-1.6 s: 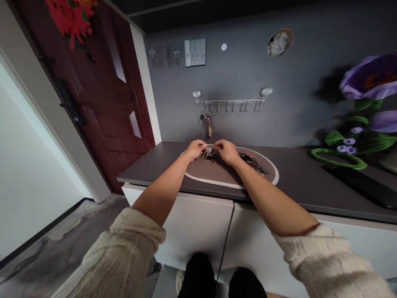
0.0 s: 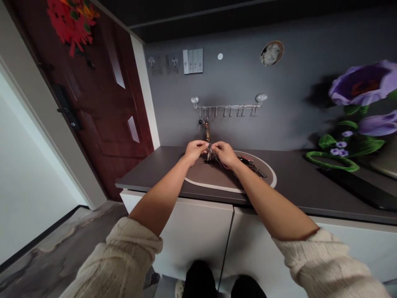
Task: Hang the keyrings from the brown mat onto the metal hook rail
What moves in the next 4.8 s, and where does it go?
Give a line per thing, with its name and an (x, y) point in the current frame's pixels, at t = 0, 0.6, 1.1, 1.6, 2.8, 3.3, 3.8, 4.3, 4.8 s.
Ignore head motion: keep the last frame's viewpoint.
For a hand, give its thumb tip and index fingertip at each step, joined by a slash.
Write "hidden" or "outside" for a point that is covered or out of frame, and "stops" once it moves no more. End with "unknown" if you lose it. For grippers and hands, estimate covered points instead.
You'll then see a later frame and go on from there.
bunch of silver keys: (209, 152) (212, 147) (211, 129) (211, 122) hidden (207, 125) stops
left hand: (210, 144)/(209, 144) (208, 145)/(208, 147) (208, 146)/(208, 150) (208, 147)/(209, 151) (206, 148)/(207, 150) (207, 151)/(208, 151) (213, 159)/(211, 160) (209, 155)/(210, 157) (211, 149)/(210, 149)
right hand: (212, 147)/(211, 149) (217, 140)/(216, 143) (216, 124)/(215, 126) (214, 116)/(213, 117) unknown

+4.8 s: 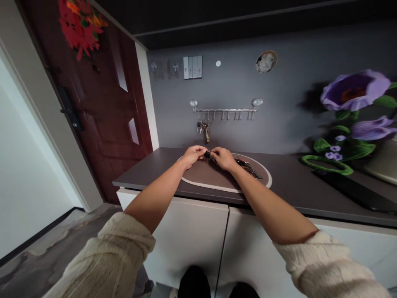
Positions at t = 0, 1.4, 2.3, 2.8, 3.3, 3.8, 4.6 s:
black-headed key on a ring: (208, 155) (214, 140) (215, 122) (214, 125) stops
right hand: (211, 153)/(209, 154) (218, 136)/(218, 138) (217, 120)/(216, 119) (217, 123)/(215, 123) unknown

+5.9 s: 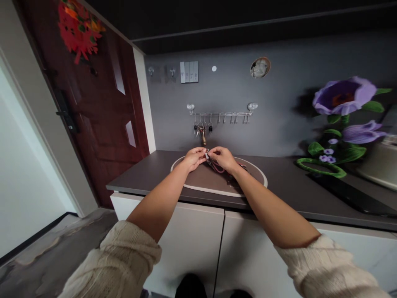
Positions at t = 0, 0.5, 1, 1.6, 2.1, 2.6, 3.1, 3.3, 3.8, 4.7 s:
small silver keyring with key: (207, 156) (212, 154) (217, 146) (219, 128) stops
left hand: (206, 151)/(206, 150) (210, 151)/(210, 149) (209, 152)/(210, 154) (206, 154)/(207, 156) (206, 154)/(207, 157) (205, 154)/(207, 156) (208, 158)/(209, 157) (209, 159)/(210, 160) (208, 155)/(209, 157) (210, 148)/(210, 149)
right hand: (209, 153)/(209, 154) (213, 150)/(213, 151) (220, 141)/(221, 142) (222, 124)/(222, 123) (221, 125)/(221, 123) (221, 130)/(222, 128) (218, 145)/(219, 142) (217, 152)/(215, 150) (216, 158)/(214, 156) (213, 151)/(213, 152)

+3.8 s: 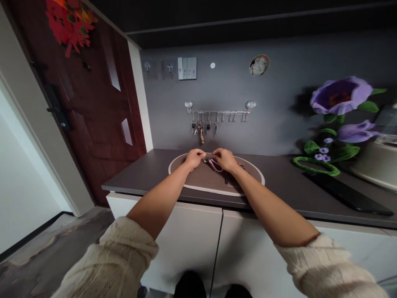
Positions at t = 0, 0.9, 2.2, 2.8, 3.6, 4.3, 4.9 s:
keyring with pink loop strap: (214, 164) (214, 160) (226, 131) (224, 134) stops
left hand: (206, 154)/(207, 156) (208, 147)/(208, 147) (211, 150)/(212, 155) (211, 149)/(211, 155) (215, 151)/(215, 154) (223, 164)/(226, 165) (221, 166)/(222, 167)
right hand: (214, 157)/(212, 155) (211, 150)/(211, 151) (228, 122)/(228, 122) (226, 126)/(226, 125) (228, 132)/(227, 131) (231, 151)/(229, 150) (230, 154)/(228, 154)

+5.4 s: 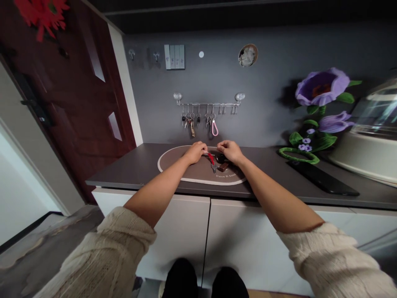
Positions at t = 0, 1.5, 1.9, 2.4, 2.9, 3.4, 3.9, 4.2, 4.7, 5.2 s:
keyring with red strap: (211, 159) (210, 149) (211, 148) (213, 147) (217, 138) (221, 123) (222, 118) (222, 119) stops
left hand: (206, 151)/(207, 153) (206, 141)/(206, 141) (205, 139)/(205, 141) (211, 142)/(210, 144) (214, 143)/(212, 142) (210, 142)/(209, 145) stops
right hand: (218, 147)/(217, 148) (212, 149)/(212, 148) (214, 151)/(214, 152) (220, 138)/(219, 140) (217, 129)/(219, 131) (222, 114)/(221, 116) (224, 108)/(222, 109) (225, 109)/(222, 109) (223, 112)/(220, 112) (225, 106)/(221, 103)

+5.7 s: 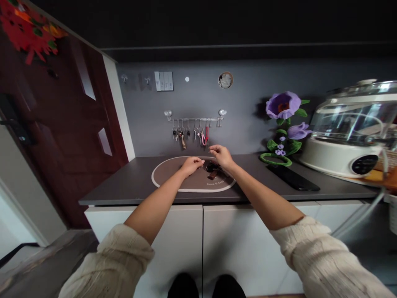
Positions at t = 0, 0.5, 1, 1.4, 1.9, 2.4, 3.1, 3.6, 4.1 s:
keyring with brown leather fob: (212, 171) (212, 171) (208, 171) (208, 170) (208, 169) (207, 169) (210, 166) (211, 157) (213, 141)
left hand: (206, 161)/(204, 165) (208, 167)/(206, 169) (204, 163)/(204, 164) (202, 160)/(202, 160) (201, 157)/(201, 158) (201, 157)/(200, 157) (206, 158)/(206, 158) (204, 158)/(203, 161) (203, 157)/(202, 160)
right hand: (211, 150)/(209, 148) (210, 161)/(208, 160) (209, 161)/(208, 161) (208, 161)/(207, 161) (207, 163)/(207, 163) (208, 157)/(208, 158) (211, 152)/(211, 154) (212, 143)/(213, 145) (215, 129)/(215, 130)

